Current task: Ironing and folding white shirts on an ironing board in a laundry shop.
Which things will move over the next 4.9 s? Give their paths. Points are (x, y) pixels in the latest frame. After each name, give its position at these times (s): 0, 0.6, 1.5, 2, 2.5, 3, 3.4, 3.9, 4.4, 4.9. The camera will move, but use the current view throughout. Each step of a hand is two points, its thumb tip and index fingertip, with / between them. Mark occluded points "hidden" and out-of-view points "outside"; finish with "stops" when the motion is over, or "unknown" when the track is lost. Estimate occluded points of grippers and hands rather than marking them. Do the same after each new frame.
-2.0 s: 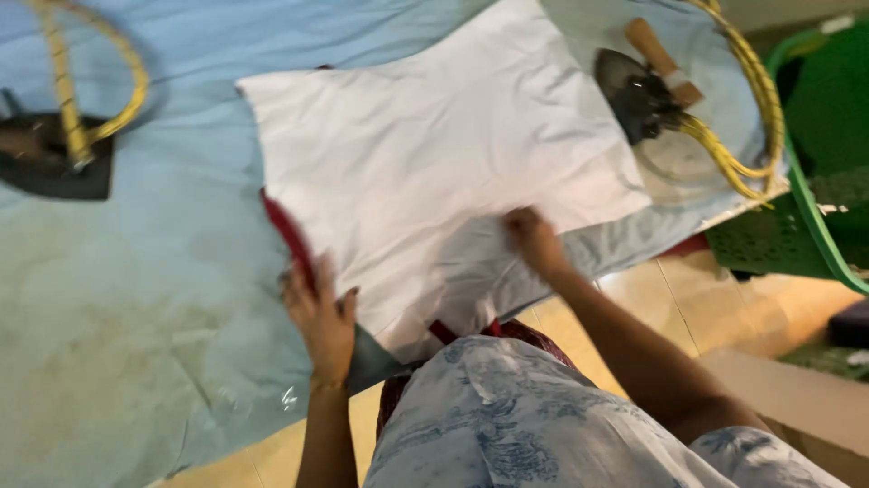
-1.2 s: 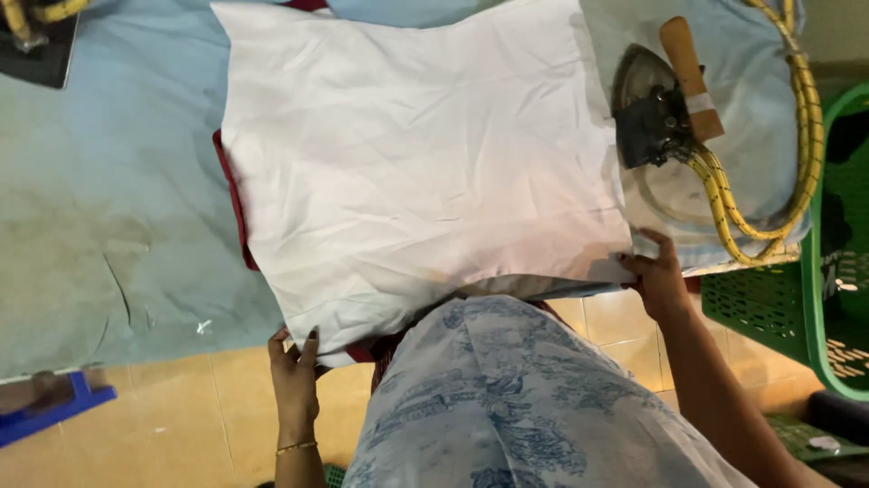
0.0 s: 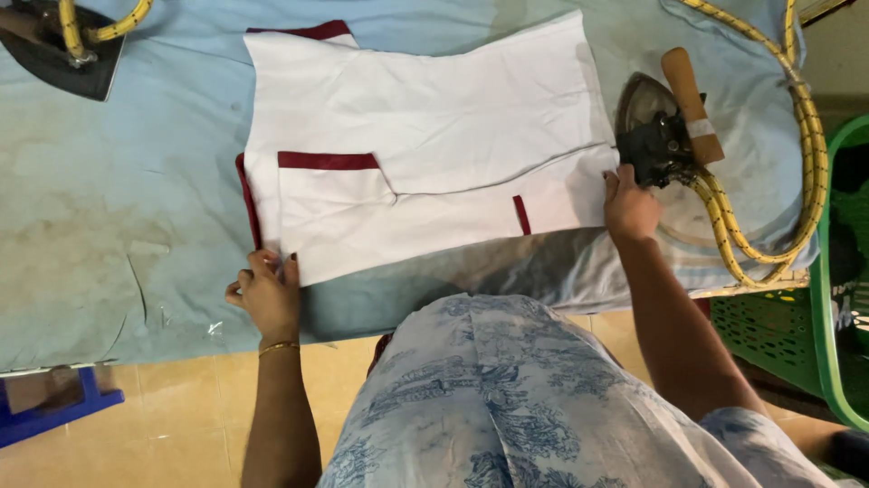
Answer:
white shirt with maroon collar and trim: (428, 156) (454, 185) (456, 183) (450, 203) (465, 200) (476, 241) (454, 229) (454, 209) (450, 221) (460, 217)
steam iron with light wooden taped handle: (661, 129) (661, 129) (661, 129) (661, 129) (661, 129) (661, 129) (661, 129) (668, 144) (603, 143) (430, 173)
left hand: (292, 261)/(273, 259) (342, 270)/(301, 239) (310, 279)/(328, 250) (313, 209)/(298, 182) (300, 150)/(288, 148) (297, 220)/(302, 207) (312, 208)/(296, 197) (305, 228)/(283, 208) (306, 232)/(281, 204) (361, 231)/(340, 197)
right hand: (608, 175)/(621, 175) (562, 230)/(580, 191) (543, 230)/(544, 209) (529, 173)/(532, 146) (570, 123)/(563, 103) (599, 245)/(595, 224) (675, 171)/(688, 146) (658, 144)/(676, 121) (617, 125)/(629, 108) (429, 162)/(445, 144)

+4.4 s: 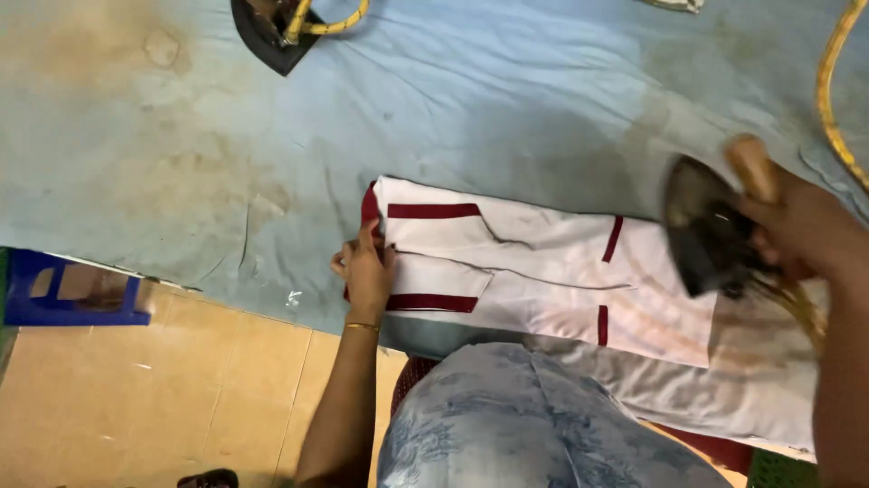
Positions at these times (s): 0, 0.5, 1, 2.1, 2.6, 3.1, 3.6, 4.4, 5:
steam iron with light wooden taped handle: (720, 228) (534, 221) (613, 211) (668, 263) (772, 265) (782, 279) (782, 279) (536, 276) (578, 291)
left hand: (391, 255)/(375, 225) (444, 263)/(431, 228) (449, 266)/(439, 229) (439, 232)/(426, 196) (432, 241)/(420, 204) (431, 242)/(422, 207) (435, 252)/(426, 216) (399, 259)/(397, 232) (436, 281)/(429, 245)
right hand: (728, 208)/(741, 191) (521, 208)/(538, 193) (597, 193)/(618, 165) (664, 243)/(685, 235) (777, 246)/(851, 231) (665, 237)/(686, 235) (631, 256)/(648, 225) (529, 283)/(548, 275) (564, 284)/(581, 262)

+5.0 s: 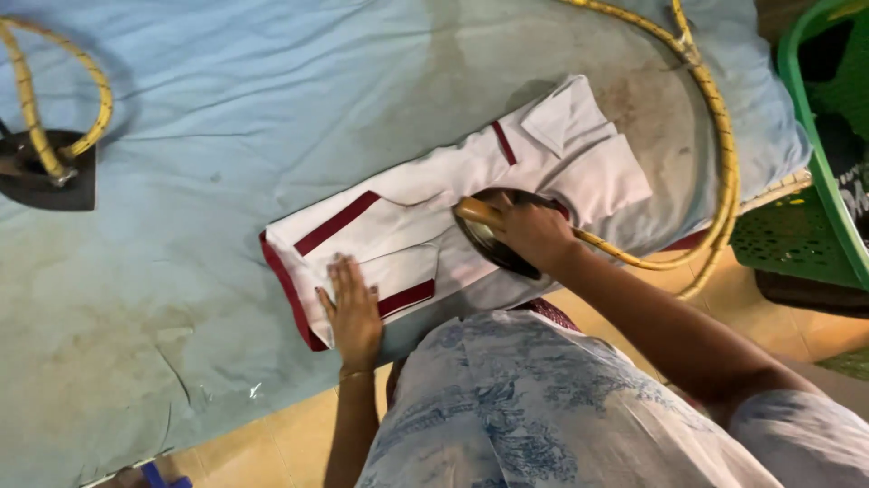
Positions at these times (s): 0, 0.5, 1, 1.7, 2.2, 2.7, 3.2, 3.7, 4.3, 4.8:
white shirt with maroon collar and trim: (448, 224) (448, 224) (448, 224) (448, 224) (464, 218) (417, 191) (411, 204) (489, 177) (511, 187) (510, 182)
steam iron with light wooden taped handle: (509, 230) (533, 214) (669, 161) (680, 146) stops
left hand: (376, 287)/(350, 257) (401, 296)/(386, 264) (397, 297)/(379, 264) (395, 260)/(363, 230) (274, 259)/(251, 242) (274, 207)/(261, 197) (273, 197)/(271, 183) (437, 73)/(450, 86) (533, 114)/(530, 107) (557, 119)/(574, 104)
right hand: (495, 229)/(501, 200) (517, 202)/(537, 167) (664, 140)/(689, 125) (575, 175)/(589, 133) (453, 267)/(443, 237) (322, 326)/(310, 303) (326, 295)/(318, 282) (512, 236)/(518, 206) (588, 223)/(591, 208) (586, 181)/(595, 166)

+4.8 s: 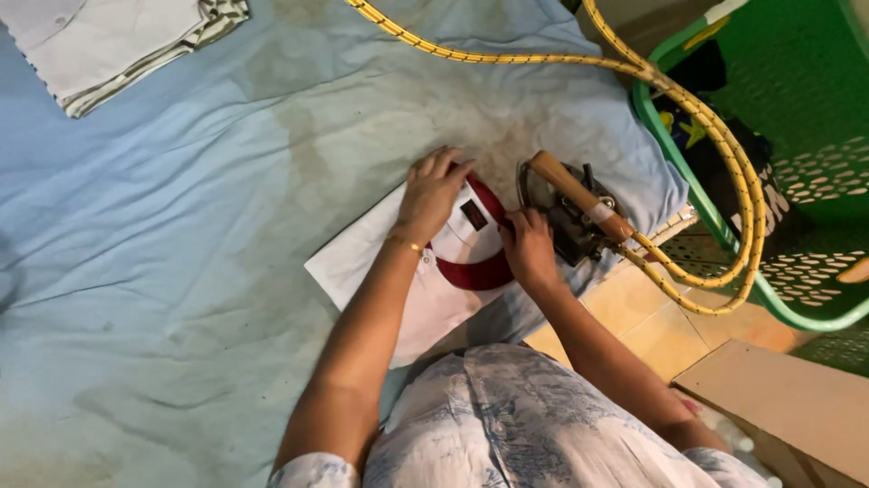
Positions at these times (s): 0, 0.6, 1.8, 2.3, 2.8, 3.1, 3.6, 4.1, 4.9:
white shirt with maroon collar and trim: (421, 268) (416, 267) (412, 309) (412, 309) (412, 309) (412, 309) (412, 309) (412, 309) (371, 279)
steam iron with light wooden taped handle: (568, 207) (560, 196) (459, 218) (382, 299) (366, 271) (421, 354) (429, 359) (529, 215) (538, 181)
left hand: (454, 180)/(465, 161) (445, 185)/(440, 148) (395, 356)/(351, 328) (424, 374)/(428, 373) (299, 435)/(303, 429) (253, 454)/(254, 445) (252, 453)/(253, 446) (264, 436)/(265, 428) (337, 309)/(323, 296)
right hand: (505, 229)/(510, 212) (537, 214)/(531, 184) (443, 186)/(456, 160) (369, 273)/(372, 256) (347, 257)/(355, 235) (405, 366)/(416, 331) (443, 387)/(397, 328) (531, 195)/(550, 181) (506, 282)/(502, 283)

